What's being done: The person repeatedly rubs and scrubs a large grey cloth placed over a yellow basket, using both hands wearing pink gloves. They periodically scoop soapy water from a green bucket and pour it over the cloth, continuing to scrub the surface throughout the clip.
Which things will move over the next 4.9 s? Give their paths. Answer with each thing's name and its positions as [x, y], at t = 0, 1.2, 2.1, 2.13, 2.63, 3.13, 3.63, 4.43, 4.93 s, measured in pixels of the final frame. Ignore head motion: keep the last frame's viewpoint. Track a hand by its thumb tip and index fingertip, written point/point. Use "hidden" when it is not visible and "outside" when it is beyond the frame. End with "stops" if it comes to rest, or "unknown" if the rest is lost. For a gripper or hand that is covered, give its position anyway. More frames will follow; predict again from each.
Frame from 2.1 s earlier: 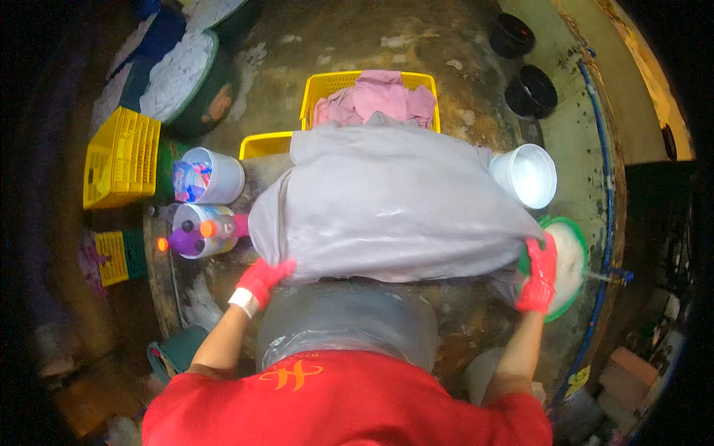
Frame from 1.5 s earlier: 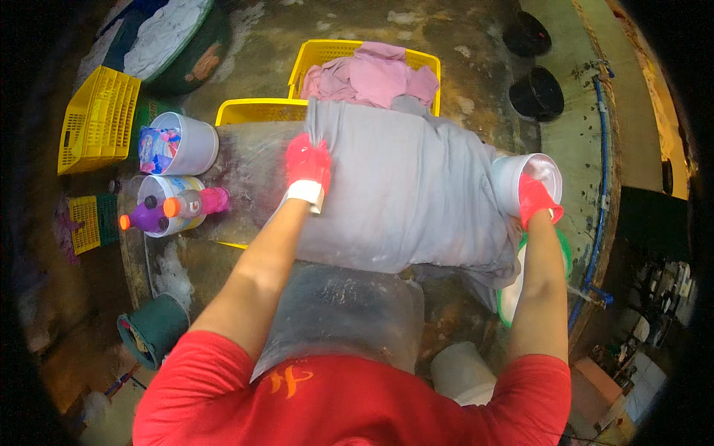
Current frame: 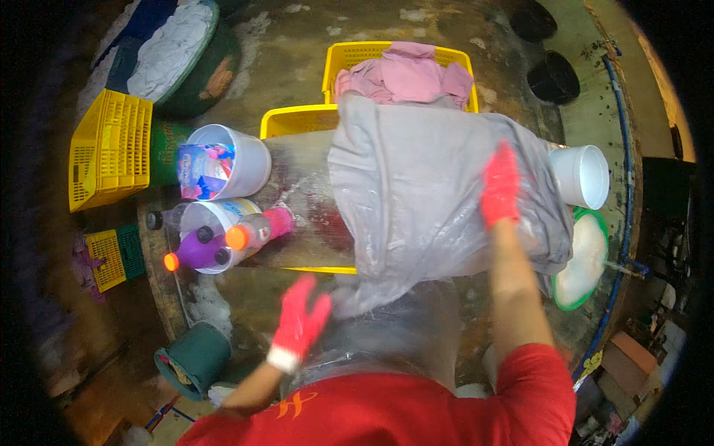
large grey cloth: [430, 192] [436, 191] [412, 191] [404, 191] [412, 193] [426, 211] [453, 184] [439, 192] [443, 195]
left hand: [329, 299]/[315, 277] [326, 237]/[335, 209] [307, 254]/[292, 243] [308, 253]/[293, 243] [304, 251]/[295, 241] [263, 322]/[268, 299] [360, 212]/[361, 199] [333, 245]/[318, 224] [339, 239]/[324, 219]
right hand: [447, 173]/[444, 149] [434, 206]/[443, 185] [452, 159]/[452, 144] [466, 155]/[470, 140] [462, 202]/[464, 185] [447, 159]/[449, 141] [483, 214]/[489, 197] [453, 204]/[459, 193] [442, 224]/[443, 215]

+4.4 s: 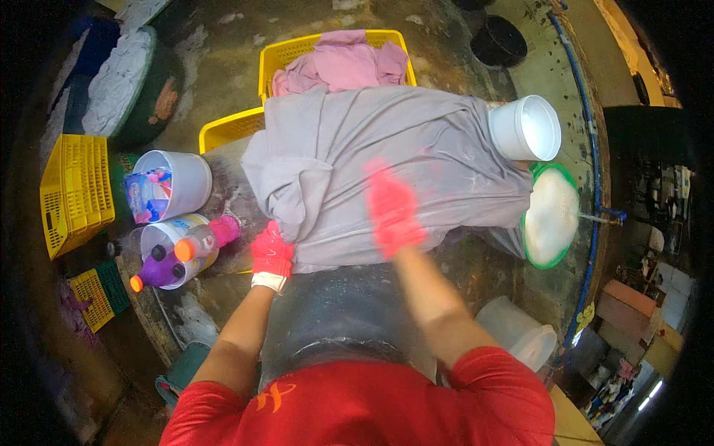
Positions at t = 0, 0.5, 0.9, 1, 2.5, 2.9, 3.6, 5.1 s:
large grey cloth: [382, 173] [385, 174] [359, 186] [359, 186] [360, 172] [353, 173] [365, 161] [365, 161]
green scrub brush: hidden hidden hidden [449, 204] [434, 118] [448, 168] [461, 171] [461, 171]
clear bottle of pink liquid with orange cap: [207, 239] [207, 239] [207, 239] [207, 239] hidden hidden [211, 244] [366, 222]
left hand: [291, 242]/[273, 224] [294, 235]/[277, 219] [252, 257]/[225, 249] [238, 271]/[211, 266] [293, 127]/[264, 114] [334, 240]/[303, 211] [201, 232]/[194, 226] [251, 307]/[235, 290]
right hand: [398, 182]/[404, 170] [391, 203]/[392, 195] [443, 187]/[444, 176] [441, 183]/[441, 171] [432, 98]/[441, 94] [435, 169]/[435, 142] [376, 255]/[379, 201] [374, 215]/[358, 221]

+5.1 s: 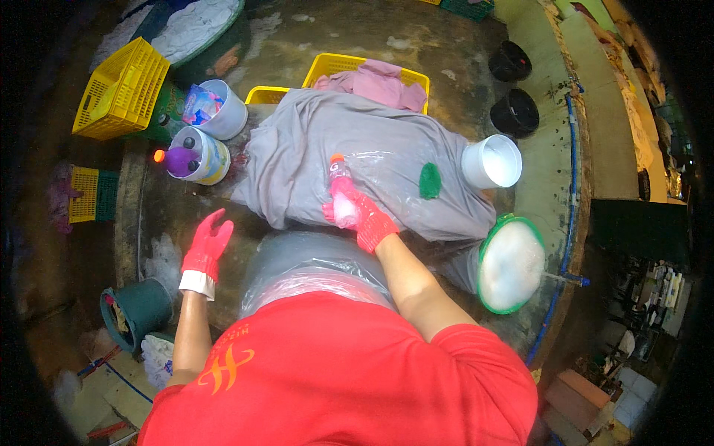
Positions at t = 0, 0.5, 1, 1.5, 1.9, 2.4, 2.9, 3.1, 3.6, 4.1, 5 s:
green scrub brush: [430, 181] [430, 181] [430, 181] [430, 181] [431, 175] [338, 175] [392, 149] [349, 163] [411, 146] [375, 161] [375, 165]
clear bottle of pink liquid with orange cap: [343, 194] [364, 200] [295, 202] [228, 156] [228, 150] stops
left hand: [228, 223]/[221, 210] [233, 221]/[226, 207] [283, 173]/[273, 157] [234, 146]/[222, 145] [300, 175]/[301, 144] [329, 197]/[337, 191] [330, 190]/[328, 186] [329, 190]/[325, 187] [351, 206]/[355, 195] [339, 203]/[330, 200] [341, 205]/[333, 203]
right hand: [350, 186]/[337, 193] [369, 200]/[353, 207] [298, 228]/[304, 188] [386, 180]/[397, 161] [428, 181]/[444, 170] [367, 176]/[374, 162] [377, 163]/[385, 150] [358, 168]/[364, 158] [402, 161]/[405, 145] [369, 174]/[373, 159] [378, 171]/[383, 151]

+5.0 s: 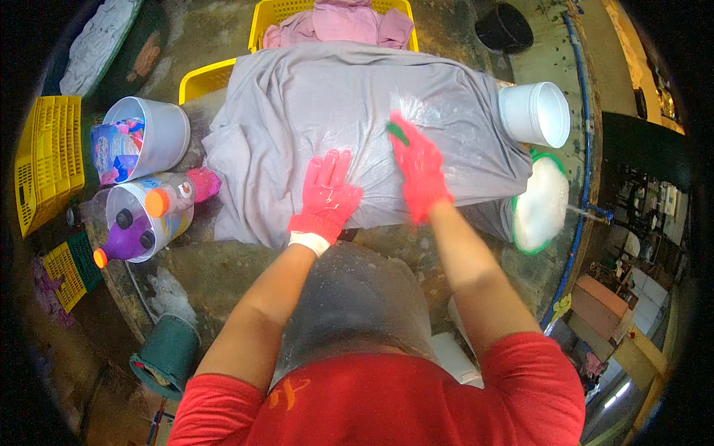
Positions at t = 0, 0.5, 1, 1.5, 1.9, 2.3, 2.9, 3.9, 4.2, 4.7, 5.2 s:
large grey cloth: [359, 136] [368, 138] [347, 133] [351, 135] [346, 139] [351, 134] [356, 136] [345, 140] [355, 134] [359, 135] [347, 136]
green scrub brush: [397, 136] [491, 140] [405, 118] [456, 141] [443, 138] [278, 163] [472, 132] [340, 184] [347, 170] [491, 152] [482, 156]
left hand: [356, 192]/[344, 192] [349, 184]/[337, 190] [329, 187]/[329, 165] [294, 171]/[295, 144] [266, 173]/[260, 144] [261, 172]/[254, 145] [376, 194]/[376, 185] [354, 216]/[359, 208] [355, 210]/[355, 205] [332, 151]/[321, 156] [287, 192]/[287, 171]
right hand: [396, 138]/[396, 111] [442, 138]/[446, 111] [405, 113]/[409, 95] [448, 127]/[459, 112] [446, 162]/[438, 130] [318, 167]/[306, 141] [457, 149]/[453, 127] [367, 151]/[355, 129] [381, 153]/[373, 128] [479, 154]/[487, 134] [463, 146]/[471, 131]

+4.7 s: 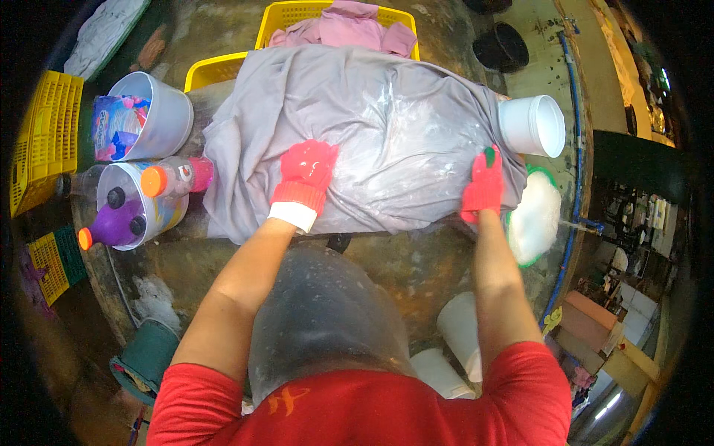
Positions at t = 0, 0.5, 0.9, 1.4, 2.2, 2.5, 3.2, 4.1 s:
large grey cloth: [359, 139] [347, 140] [347, 139] [346, 143] [339, 138] [341, 140] [338, 142] [344, 140]
green scrub brush: [489, 159] [483, 164] [412, 129] [388, 135] [304, 172] [433, 128] [340, 166] [390, 143]
left hand: [332, 154]/[321, 159] [284, 194]/[285, 172] [294, 187]/[293, 171] [325, 212]/[316, 210] [313, 199]/[300, 193] [321, 202]/[303, 201] [338, 221]/[333, 211] [330, 218]/[343, 209]
right hand: [475, 164]/[482, 145] [460, 155]/[468, 140] [405, 139]/[409, 114] [390, 148]/[386, 123] [326, 172]/[320, 139] [412, 147]/[413, 118] [353, 170]/[345, 138] [390, 156]/[386, 127]

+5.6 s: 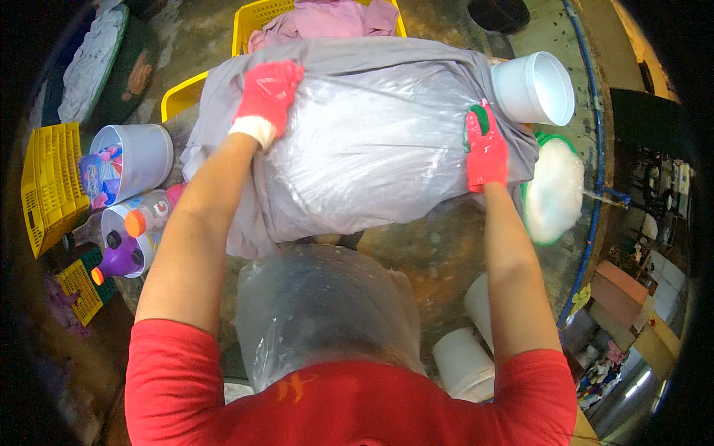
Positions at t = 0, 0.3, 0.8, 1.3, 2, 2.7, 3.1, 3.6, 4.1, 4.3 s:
large grey cloth: [357, 136] [367, 140] [349, 134] [343, 136] [336, 133] [343, 138] [359, 134] [362, 136] [350, 135] [342, 135]
green scrub brush: [476, 123] [488, 130] [486, 122] [484, 136] [338, 112] [316, 135] [262, 201] [276, 197] [260, 147] [435, 92]
left hand: [300, 85]/[297, 79] [374, 80]/[367, 57] [264, 168]/[255, 142] [257, 165]/[250, 140] [250, 167]/[238, 139] [248, 166]/[234, 142] [247, 161]/[235, 137] [242, 167]/[231, 142] [254, 166]/[236, 141] [249, 168]/[231, 145]
right hand: [478, 122]/[494, 105] [482, 125]/[497, 111] [464, 119]/[478, 97] [469, 137]/[478, 114] [359, 126]/[367, 96] [332, 149]/[318, 121] [289, 189]/[281, 161] [344, 179]/[343, 149] [278, 155]/[268, 130] [399, 106]/[397, 82]

